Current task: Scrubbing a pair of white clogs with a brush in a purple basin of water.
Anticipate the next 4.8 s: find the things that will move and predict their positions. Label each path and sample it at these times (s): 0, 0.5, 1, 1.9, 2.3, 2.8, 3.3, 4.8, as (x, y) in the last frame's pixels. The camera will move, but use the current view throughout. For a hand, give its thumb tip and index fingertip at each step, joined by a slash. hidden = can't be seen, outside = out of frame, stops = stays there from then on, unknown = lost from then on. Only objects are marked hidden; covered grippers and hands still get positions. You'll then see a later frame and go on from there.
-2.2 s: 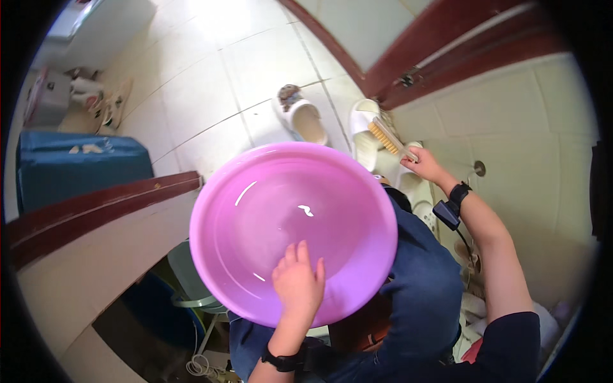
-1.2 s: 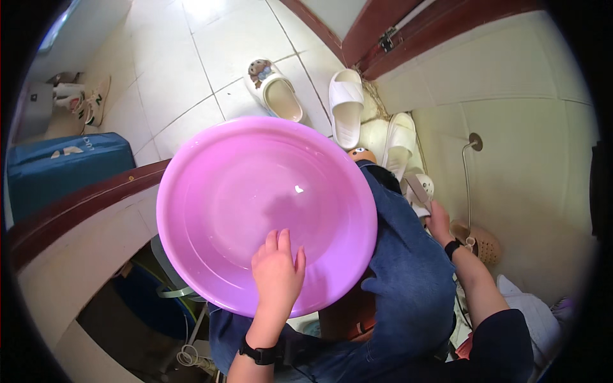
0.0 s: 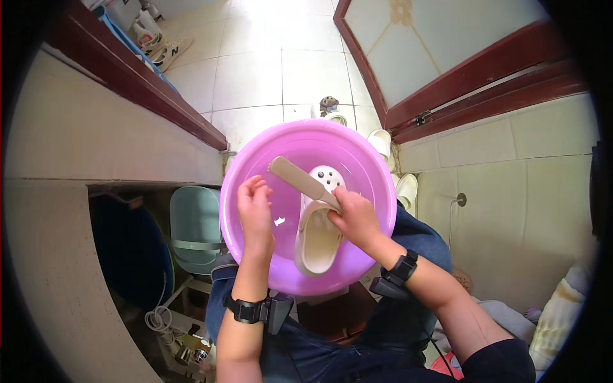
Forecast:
shoe brush with tan bristles: (310, 186) (305, 179) (328, 190) (317, 193) (328, 195) (340, 212) (323, 203) (352, 197)
white clog with star charm: (321, 218) (312, 202) (317, 199) (299, 205) (305, 211) (320, 202) (303, 200) (298, 203)
left hand: (262, 184)/(260, 177) (295, 218)/(284, 218) (310, 233)/(304, 222) (289, 236)/(267, 207) (287, 234)/(268, 222) (304, 231)/(293, 217) (295, 222)/(274, 200) (290, 249)/(276, 230)
right hand: (330, 212)/(336, 199) (311, 208)/(323, 200) (341, 214)/(334, 194) (336, 216)/(324, 198) (344, 222)/(333, 198) (360, 240)/(349, 217) (338, 228)/(329, 206) (363, 226)/(360, 202)

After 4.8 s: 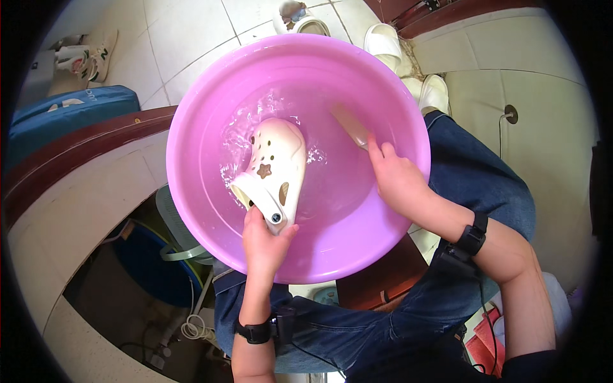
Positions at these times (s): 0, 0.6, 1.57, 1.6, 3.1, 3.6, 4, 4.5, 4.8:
shoe brush with tan bristles: (358, 133) (307, 161) (320, 135) (314, 145) (324, 134) (325, 128) (303, 170) (349, 119) (342, 146)
white clog with star charm: (274, 176) (279, 180) (279, 178) (279, 183) (276, 174) (283, 176) (286, 172) (274, 165) (282, 166)
left hand: (291, 226)/(268, 207) (297, 211)/(283, 205) (293, 213)/(283, 204) (294, 213)/(284, 205) (290, 212)/(277, 202) (294, 212)/(280, 201) (254, 180)/(274, 174) (267, 182)/(270, 175) (275, 183)/(275, 177)
right hand: (383, 172)/(372, 138) (353, 179)/(332, 150) (362, 164)/(333, 138) (361, 165)/(332, 139) (356, 159)/(339, 130) (357, 157)/(339, 128) (344, 191)/(317, 171) (370, 154)/(363, 123) (358, 163)/(351, 139)

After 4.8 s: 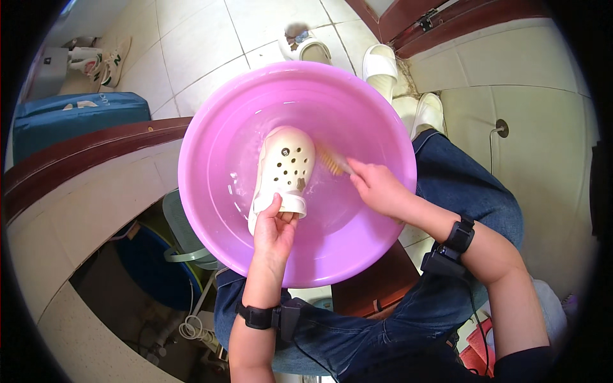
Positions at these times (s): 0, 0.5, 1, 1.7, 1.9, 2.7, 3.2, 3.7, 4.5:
shoe brush with tan bristles: (338, 161) (321, 146) (319, 161) (325, 155) (324, 162) (332, 155) (298, 172) (302, 157) (335, 153)
white clog with star charm: (283, 178) (287, 186) (294, 191) (298, 195) (303, 193) (273, 183) (277, 187) (280, 188) (288, 182)
left hand: (276, 193)/(277, 188) (289, 198)/(287, 192) (299, 199)/(299, 195) (305, 203)/(306, 198) (307, 202)/(307, 196) (245, 193)/(254, 185) (250, 193)/(263, 186) (249, 193)/(264, 185) (255, 191)/(270, 180)
right hand: (352, 176)/(347, 155) (348, 181)/(336, 152) (351, 193)/(332, 167) (351, 186)/(334, 164) (351, 188)/(332, 165) (353, 179)/(339, 159) (345, 191)/(317, 167) (350, 182)/(322, 159) (358, 173)/(346, 158)

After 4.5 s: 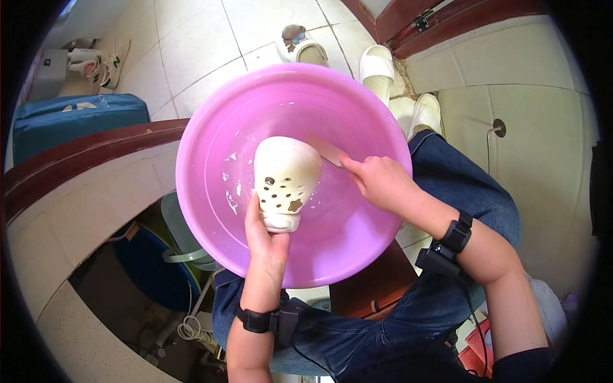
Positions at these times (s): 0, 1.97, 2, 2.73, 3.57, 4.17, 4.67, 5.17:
shoe brush with tan bristles: (331, 154) (337, 165) (337, 165) (338, 166) (340, 161) (308, 137) (313, 137) (316, 135)
right hand: (355, 174)/(343, 159) (363, 181)/(351, 171) (363, 182)/(351, 172) (365, 183)/(352, 174) (361, 179)/(346, 163) (344, 162)/(327, 138) (347, 170)/(325, 143) (351, 172)/(329, 145)

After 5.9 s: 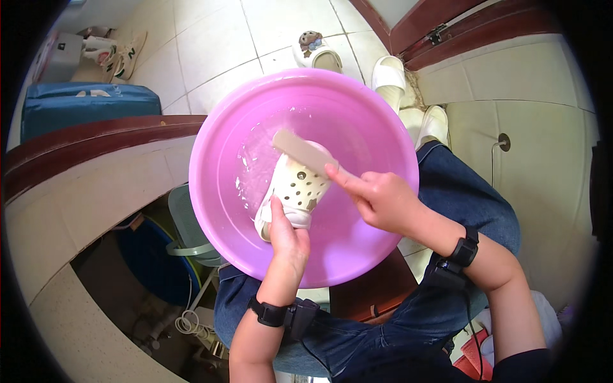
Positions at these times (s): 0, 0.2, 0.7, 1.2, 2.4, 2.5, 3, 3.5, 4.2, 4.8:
shoe brush with tan bristles: (314, 160) (325, 152) (334, 149) (334, 144) (321, 151) (313, 161) (326, 142) (327, 137) (336, 135) (332, 132)
left hand: (274, 194)/(281, 187) (284, 193)/(290, 188) (293, 192)/(293, 188) (285, 193)/(284, 187) (267, 196)/(283, 186) (265, 195)/(282, 185) (265, 197)/(283, 186) (263, 197)/(280, 187) (257, 186)/(275, 178) (268, 185)/(276, 181)
right hand: (356, 197)/(327, 171) (361, 188)/(334, 161) (362, 183)/(338, 156) (364, 176)/(344, 152) (356, 186)/(334, 159) (354, 188)/(331, 162) (357, 183)/(336, 155) (359, 176)/(343, 145) (359, 168)/(350, 146) (362, 166)/(348, 139)

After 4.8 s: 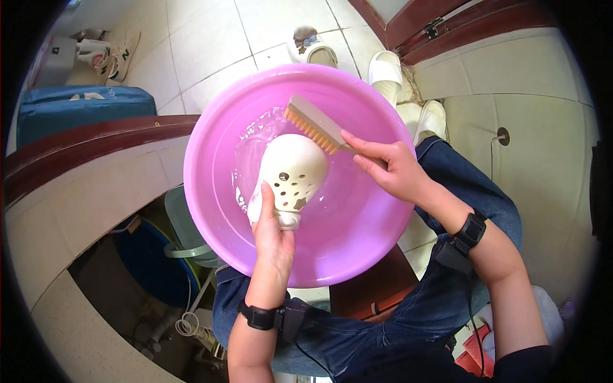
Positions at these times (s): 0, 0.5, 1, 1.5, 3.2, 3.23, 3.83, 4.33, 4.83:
shoe brush with tan bristles: (325, 129) (330, 141) (331, 151) (320, 152) (309, 166) (313, 157) (331, 146) (335, 155) (325, 173)
white clog with star charm: (289, 180) (289, 177) (288, 176) (280, 182) (284, 178) (283, 178) (288, 178) (289, 193) (265, 192)
left hand: (263, 185)/(271, 181) (259, 184)/(272, 179) (254, 184)/(272, 176) (245, 192)/(264, 181) (260, 189)/(272, 181) (260, 189)/(273, 181) (258, 193)/(269, 180) (260, 204)/(272, 202) (275, 204)/(268, 200)
right hand: (357, 163)/(341, 136) (361, 170)/(343, 145) (356, 172)/(340, 148) (346, 171)/(330, 149) (360, 180)/(327, 170) (361, 177)/(328, 165) (360, 172)/(342, 152) (363, 179)/(347, 159) (349, 193)/(336, 177)

